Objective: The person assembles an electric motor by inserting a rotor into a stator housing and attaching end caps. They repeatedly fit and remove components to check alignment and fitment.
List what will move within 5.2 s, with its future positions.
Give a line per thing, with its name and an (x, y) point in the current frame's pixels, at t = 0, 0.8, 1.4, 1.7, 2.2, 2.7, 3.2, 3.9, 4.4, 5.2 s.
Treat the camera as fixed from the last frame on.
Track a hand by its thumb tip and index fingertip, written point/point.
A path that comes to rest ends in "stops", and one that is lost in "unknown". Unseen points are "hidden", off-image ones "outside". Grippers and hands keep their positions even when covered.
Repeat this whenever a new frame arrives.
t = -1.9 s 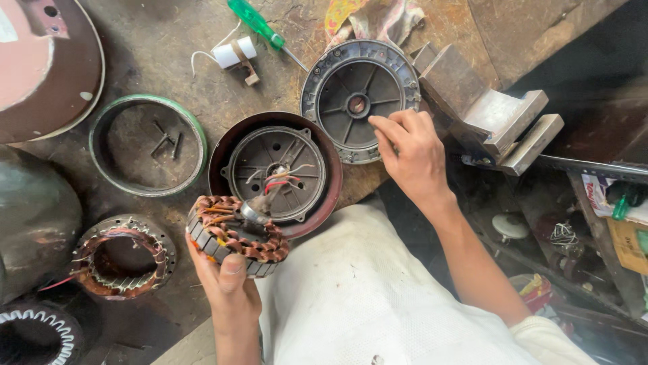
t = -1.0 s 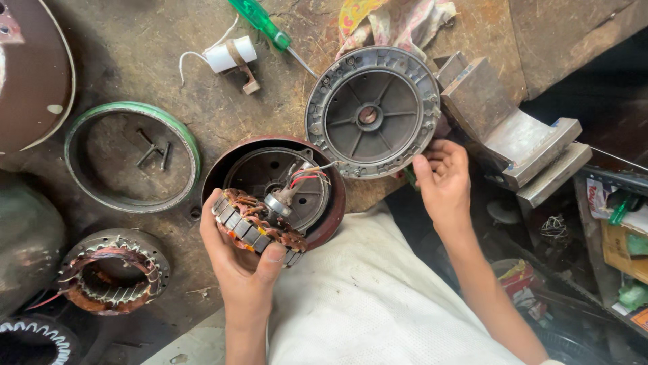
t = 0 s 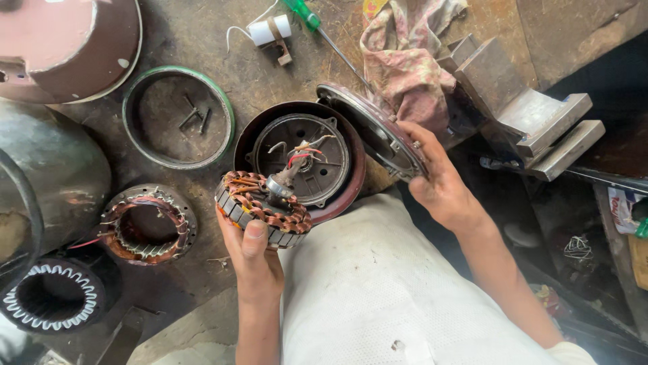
copper-wound motor core with shaft and wires: (264, 207) (259, 218) (257, 225) (283, 227) (335, 244) (360, 270) (336, 260) (293, 270) (310, 300) (333, 284)
round gray ribbed end cap: (373, 132) (383, 132) (444, 128) (485, 135) (426, 184) (410, 224) (460, 177) (431, 119) (427, 109) (428, 120)
left hand: (255, 224)/(237, 181) (236, 253)/(245, 192) (234, 259)/(242, 202) (273, 265)/(260, 192) (355, 287)/(292, 180) (395, 341)/(313, 185) (385, 314)/(280, 193) (267, 334)/(269, 216) (241, 363)/(315, 209) (247, 281)/(359, 219)
right hand: (415, 188)/(404, 128) (436, 149)/(392, 119) (521, 204)/(454, 102) (565, 220)/(503, 119) (513, 258)/(467, 146) (498, 286)/(460, 165) (544, 243)/(478, 147) (508, 143)/(441, 108) (487, 126)/(446, 132) (402, 250)/(391, 235)

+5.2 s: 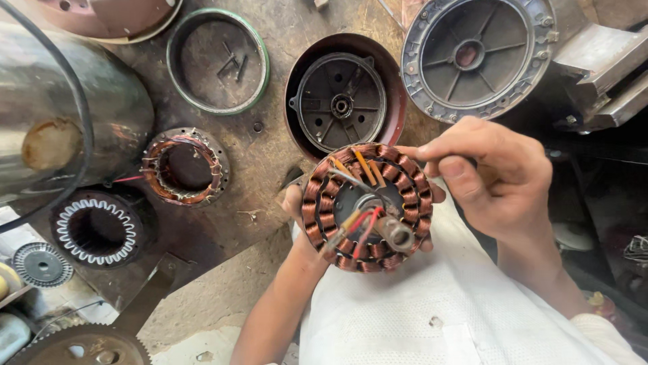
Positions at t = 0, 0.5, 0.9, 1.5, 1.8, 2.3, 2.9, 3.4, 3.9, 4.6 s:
copper-wound motor core with shaft and wires: (367, 208) (370, 220) (373, 224) (391, 176) (397, 153) (402, 147) (412, 167) (409, 175) (412, 181) (407, 201)
left hand: (279, 193)/(396, 146) (297, 180)/(407, 177) (301, 190)/(418, 187) (354, 176)/(389, 152) (376, 182)/(364, 110) (418, 186)/(359, 109) (394, 184)/(358, 137) (426, 207)/(451, 183) (426, 213)/(439, 188) (419, 225)/(425, 169)
right hand: (446, 160)/(432, 150) (458, 162)/(446, 156) (451, 181)/(438, 171) (452, 146)/(408, 142) (469, 105)/(413, 117) (475, 91)/(416, 108) (461, 105)/(418, 130) (448, 113)/(409, 138) (426, 126)/(395, 152) (414, 137)/(384, 162)

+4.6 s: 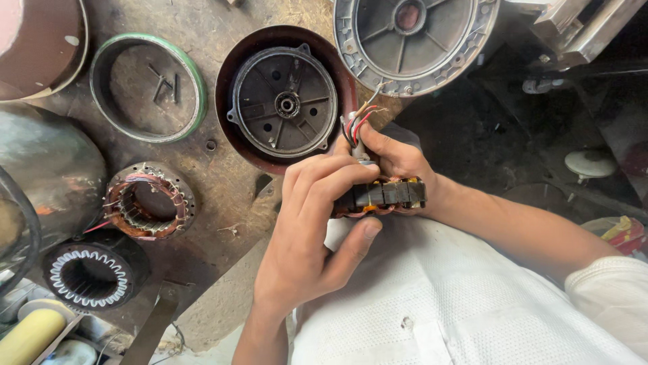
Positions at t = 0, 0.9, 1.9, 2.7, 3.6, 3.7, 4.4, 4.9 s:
copper-wound motor core with shaft and wires: (367, 196) (365, 199) (379, 194) (410, 210) (378, 202) (387, 204) (362, 196) (356, 192)
left hand: (377, 223)/(365, 167) (377, 224)/(365, 170) (389, 246)/(349, 160) (412, 264)/(399, 200) (393, 254)/(383, 198) (403, 258)/(391, 200) (351, 229)/(328, 170) (331, 207)/(318, 162)
right hand: (368, 120)/(343, 154) (360, 124)/(341, 155) (371, 119)/(357, 161) (405, 126)/(400, 176) (379, 128)/(342, 178) (387, 123)/(354, 180) (371, 114)/(336, 158) (373, 118)/(336, 154)

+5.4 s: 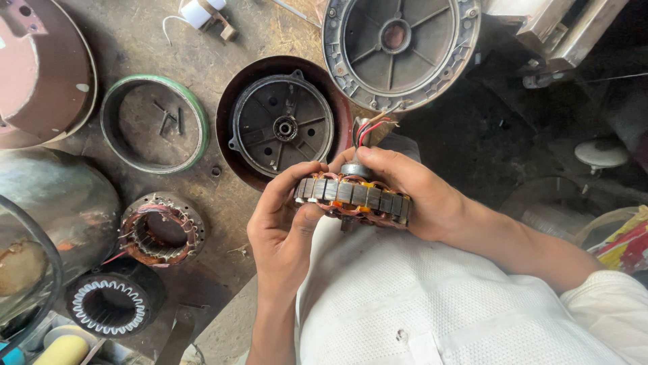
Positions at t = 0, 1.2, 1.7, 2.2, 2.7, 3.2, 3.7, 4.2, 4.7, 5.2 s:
copper-wound motor core with shaft and wires: (353, 199) (364, 161) (400, 149) (352, 138) (323, 153) (308, 140) (276, 237) (298, 205) (309, 184) (308, 180)
left hand: (320, 206)/(310, 165) (359, 199)/(328, 167) (384, 191)/(320, 111) (290, 104)/(321, 89) (281, 129)/(322, 109) (255, 151)/(273, 133) (244, 254)/(250, 224) (265, 229)/(273, 204) (285, 202)/(295, 182) (284, 199)/(289, 174)
right hand: (366, 146)/(333, 172) (395, 127)/(358, 137) (403, 149)/(367, 146) (389, 111)/(351, 110) (352, 145)/(344, 123) (374, 153)/(354, 142) (300, 229)/(251, 243) (326, 187)/(290, 188) (343, 188)/(308, 169) (337, 182)/(311, 166)

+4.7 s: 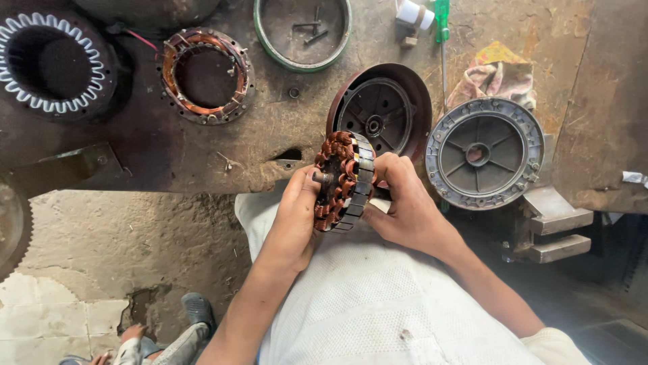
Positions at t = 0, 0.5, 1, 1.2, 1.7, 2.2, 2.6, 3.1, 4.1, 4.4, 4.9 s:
copper-wound motor core with shaft and wires: (344, 181) (348, 178) (354, 172) (351, 178) (347, 179) (348, 176) (343, 177) (322, 179) (322, 177) (313, 178) (302, 198)
left hand: (312, 173)/(329, 169) (319, 170)/(333, 160) (329, 174)/(333, 149) (329, 173)/(333, 156) (326, 171)/(327, 159) (328, 169)/(329, 159) (322, 166)/(328, 163) (308, 176)/(306, 169) (304, 162)/(331, 153) (298, 173)/(325, 174) (297, 196)/(305, 173)
right hand: (363, 208)/(364, 171) (366, 201)/(365, 172) (368, 194)/(374, 172) (365, 200)/(374, 178) (365, 201)/(372, 180) (369, 196)/(374, 178) (366, 208)/(369, 176) (359, 232)/(359, 177) (360, 193)/(356, 164) (349, 183)/(338, 166) (344, 192)/(325, 183)

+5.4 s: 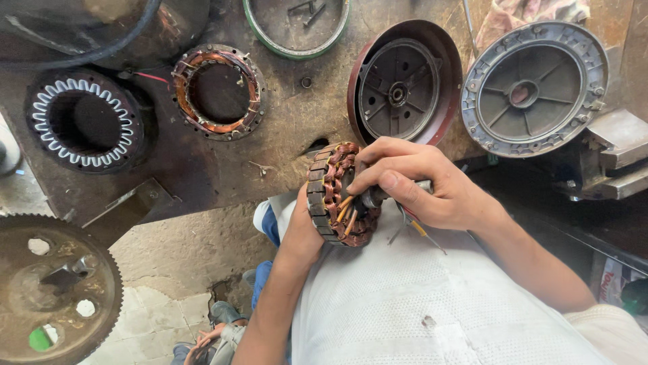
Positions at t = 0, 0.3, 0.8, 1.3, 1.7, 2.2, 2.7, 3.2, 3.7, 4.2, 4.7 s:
copper-wound motor core with shaft and wires: (343, 194) (341, 193) (356, 178) (351, 177) (352, 179) (354, 182) (353, 189) (353, 189) (376, 188) (413, 190) (452, 158)
left hand: (331, 191)/(335, 171) (340, 193)/(341, 177) (331, 152)/(337, 172) (331, 145)/(318, 176) (331, 147)/(319, 177) (334, 151)/(325, 179) (334, 152)/(332, 181) (333, 146)/(331, 174) (347, 146)/(331, 174) (431, 272)/(410, 114) (469, 211)/(440, 107)
right hand: (385, 180)/(357, 188) (396, 173)/(361, 177) (413, 141)/(379, 155) (385, 168)/(366, 165) (376, 181)/(367, 168) (382, 176)/(372, 178) (386, 171)/(383, 196) (385, 172)/(360, 182) (398, 189)/(382, 183) (428, 203)/(412, 178) (515, 156)/(476, 152)

